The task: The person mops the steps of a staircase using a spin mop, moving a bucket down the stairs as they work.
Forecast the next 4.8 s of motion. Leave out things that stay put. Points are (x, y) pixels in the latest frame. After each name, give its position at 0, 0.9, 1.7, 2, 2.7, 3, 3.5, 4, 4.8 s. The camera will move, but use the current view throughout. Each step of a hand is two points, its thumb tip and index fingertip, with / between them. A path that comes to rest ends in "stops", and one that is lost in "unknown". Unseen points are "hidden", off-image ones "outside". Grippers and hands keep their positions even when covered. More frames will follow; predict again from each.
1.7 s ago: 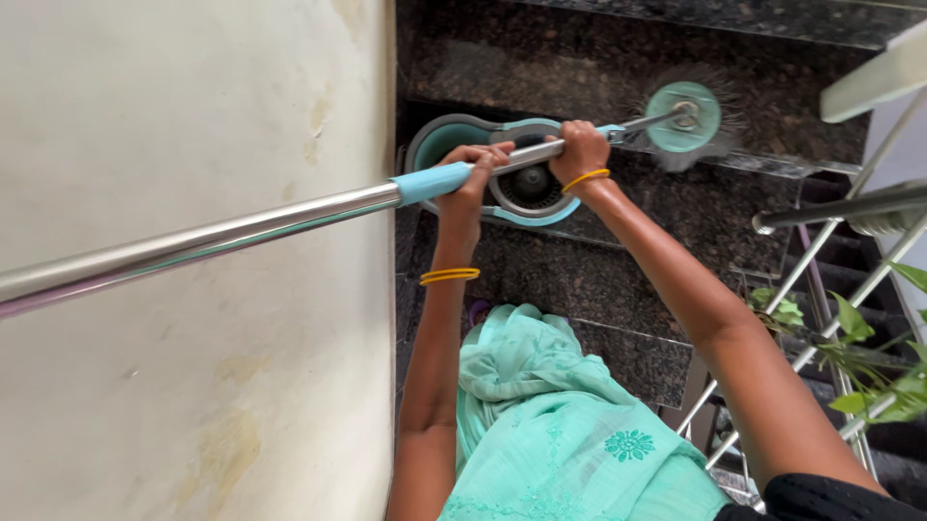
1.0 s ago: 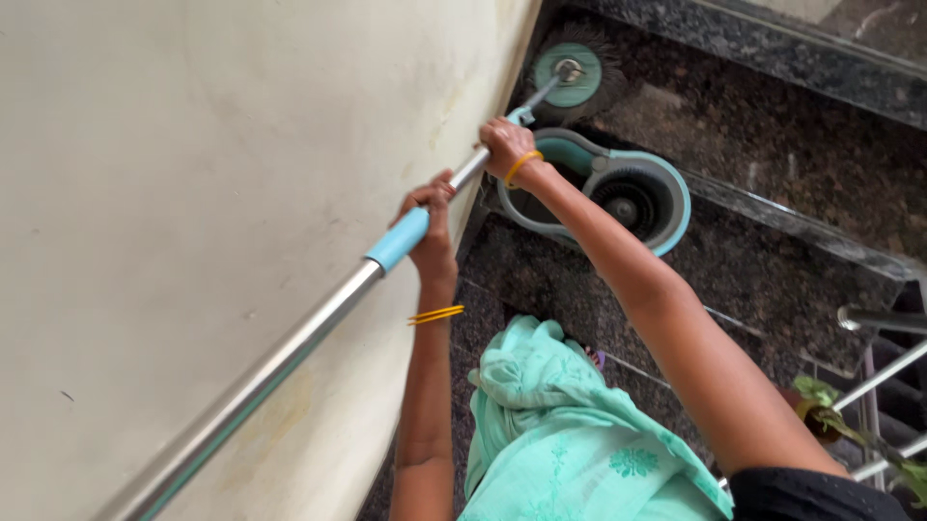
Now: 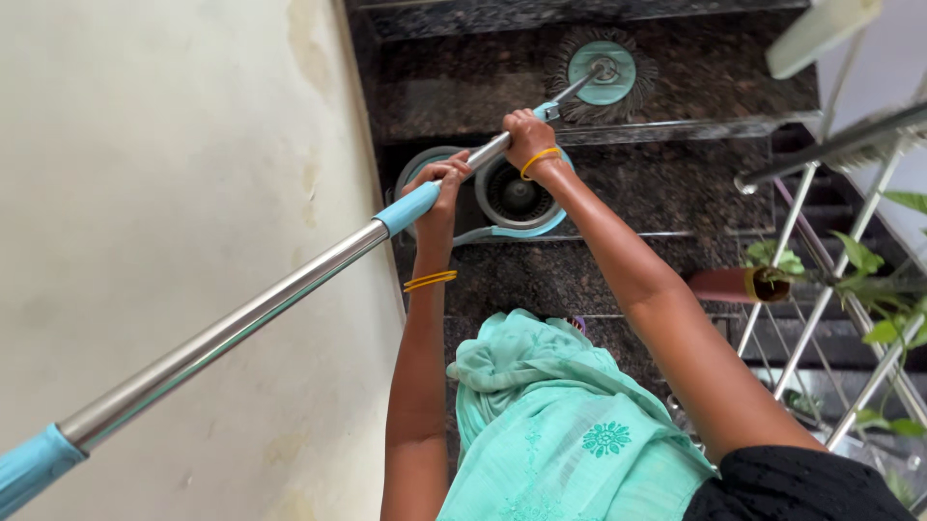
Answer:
spin mop with steel and turquoise handle: (408, 208) (383, 220) (363, 289) (367, 276) (508, 198) (518, 164) (573, 164) (635, 160) outside
left hand: (456, 170)/(462, 178) (435, 185)/(442, 191) (366, 238)/(370, 242) (380, 226)/(386, 230) (579, 162)/(588, 168) (621, 138)/(621, 157) (652, 143)/(648, 153) (737, 114)/(741, 115) (775, 6)/(760, 23)
right hand: (502, 137)/(511, 135) (507, 162)/(512, 157) (387, 183)/(393, 177) (404, 173)/(408, 167) (590, 135)/(609, 135) (622, 145)/(640, 153) (629, 170)/(634, 172) (698, 157)/(687, 138) (834, 31)/(846, 34)

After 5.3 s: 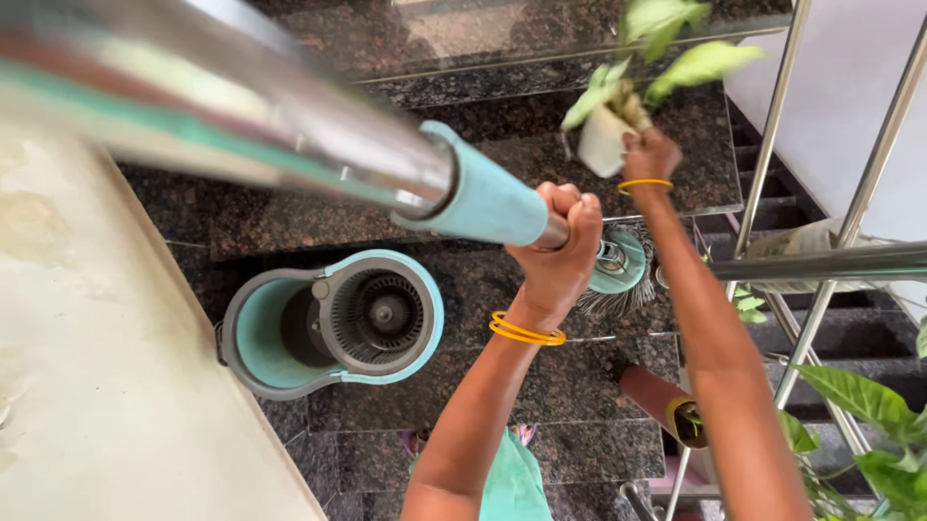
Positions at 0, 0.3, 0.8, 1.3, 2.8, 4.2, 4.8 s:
spin mop with steel and turquoise handle: (485, 195) (403, 272) (383, 303) (344, 427) (505, 351) (460, 376) outside
white pot with leafy plant: (611, 133) (578, 136) (579, 148) stops
left hand: (594, 199)/(569, 230) (534, 237)/(519, 268) (494, 280)/(495, 296) outside (480, 452)/(492, 459) (419, 473)/(432, 494) outside
right hand: (629, 135)/(634, 140) (592, 129)/(605, 136) (557, 249)/(547, 231) (461, 349)/(463, 343) (578, 277)/(583, 268) (560, 280)/(565, 277) (306, 401)/(314, 411)

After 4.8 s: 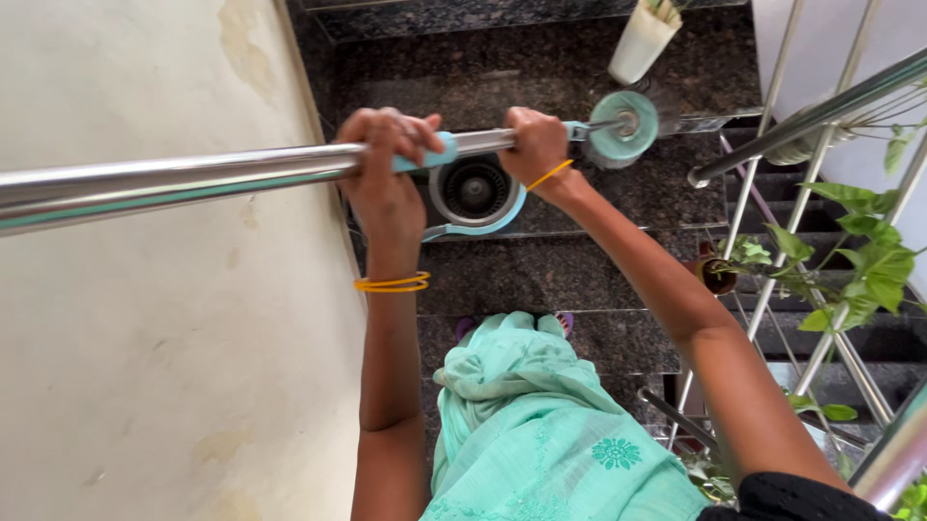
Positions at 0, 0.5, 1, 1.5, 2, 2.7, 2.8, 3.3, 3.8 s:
spin mop with steel and turquoise handle: (426, 151) (323, 185) (405, 140) (388, 100) (463, 24) (488, 29) (498, 24) (515, 29) (533, 13)
white pot with leafy plant: (643, 42) (643, 42) (643, 42) (643, 42) (643, 40) (667, 75) (688, 90) (721, 127) (746, 20)
left hand: (390, 117)/(403, 154) (259, 176)/(278, 201) (436, 127)/(397, 96) (509, 35)/(496, 9) outside outside/(545, 9) outside/(551, 8) outside/(573, 8) outside
right hand: (506, 133)/(513, 135) (415, 151)/(420, 141) (481, 100)/(484, 83) (600, 93)/(613, 101) (666, 41)/(661, 51) (693, 82)/(685, 85) (722, 96)/(713, 96) (750, 147)/(742, 149) (763, 36)/(773, 40)

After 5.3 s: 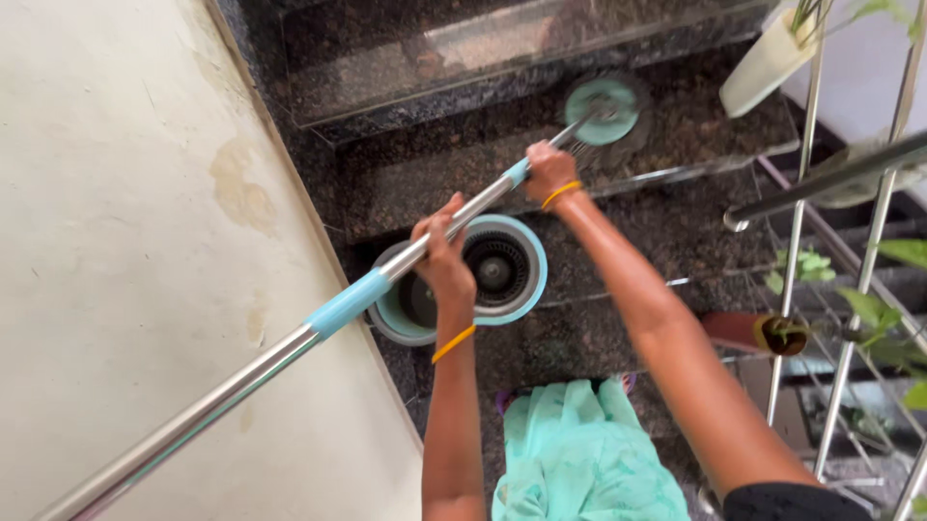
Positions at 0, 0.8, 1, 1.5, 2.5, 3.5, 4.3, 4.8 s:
spin mop with steel and turquoise handle: (352, 301) (333, 384) (336, 378) (479, 232) (761, 15) outside (675, 143) (675, 143)
left hand: (434, 221)/(442, 228) (434, 323)/(443, 333) (439, 325)/(450, 338) (549, 240)/(556, 238) (703, 216)/(693, 193) (623, 220)/(624, 214) (494, 247)/(476, 236) (415, 327)/(388, 347)
right hand: (525, 172)/(532, 159) (535, 269)/(546, 260) (541, 281)/(548, 272) (578, 261)/(594, 251) (685, 98)/(701, 107) (735, 53)/(745, 68) (551, 218)/(561, 207) (521, 244)/(537, 226)

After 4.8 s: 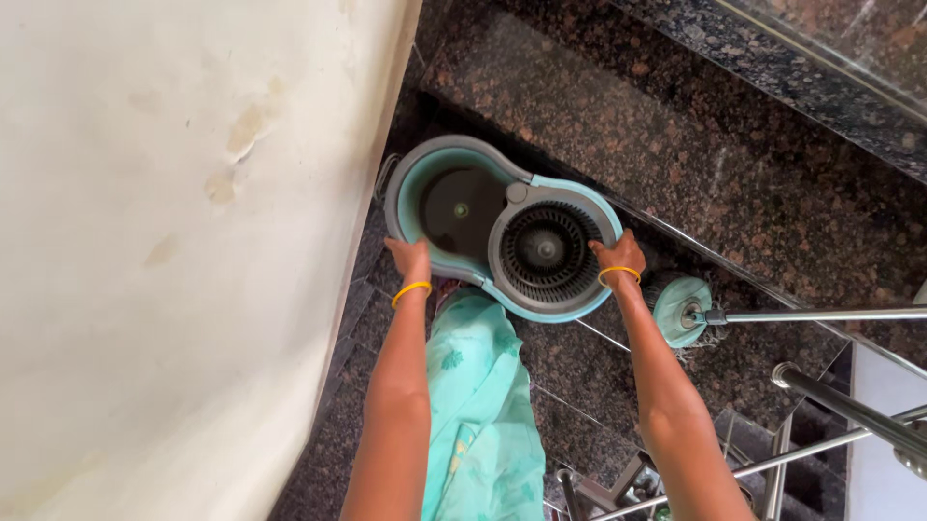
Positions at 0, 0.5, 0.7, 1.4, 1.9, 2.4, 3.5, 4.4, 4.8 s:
spin mop with steel and turquoise handle: (862, 314) (862, 314) (862, 314) (862, 314) (862, 314) (862, 314) (862, 314) (862, 314) outside
turquoise and grey mop bucket: (503, 229) (513, 243) (534, 263) (753, 183) outside outside outside outside outside
left hand: (421, 237)/(378, 234) (416, 237)/(404, 243) (419, 242)/(400, 249) (537, 124)/(515, 138) outside outside outside (846, 72)/(843, 65) (893, 208)/(897, 199)
right hand: (590, 244)/(620, 239) (617, 266)/(635, 267) (647, 302)/(675, 307) outside outside outside outside outside outside

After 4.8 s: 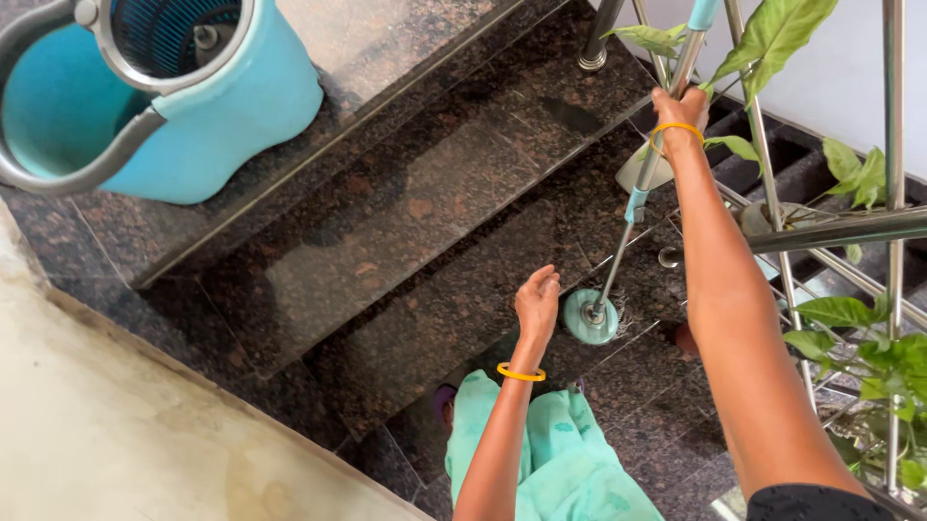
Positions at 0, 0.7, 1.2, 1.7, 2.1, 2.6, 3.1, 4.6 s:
spin mop with steel and turquoise handle: (674, 94) (564, 276) (560, 381) (517, 403) (507, 390) (539, 454) (593, 486) outside
left hand: (551, 280)/(549, 266) (617, 269)/(602, 273) (614, 409)/(600, 406) (536, 434)/(538, 435) (530, 427)/(524, 415) (598, 466)/(579, 445) (638, 495)/(644, 500) outside
right hand: (655, 91)/(666, 99) (573, 312)/(582, 307) (582, 335)/(591, 333) (561, 341)/(565, 336) (558, 333)/(562, 331) (582, 369)/(579, 364) (614, 384)/(618, 381) outside

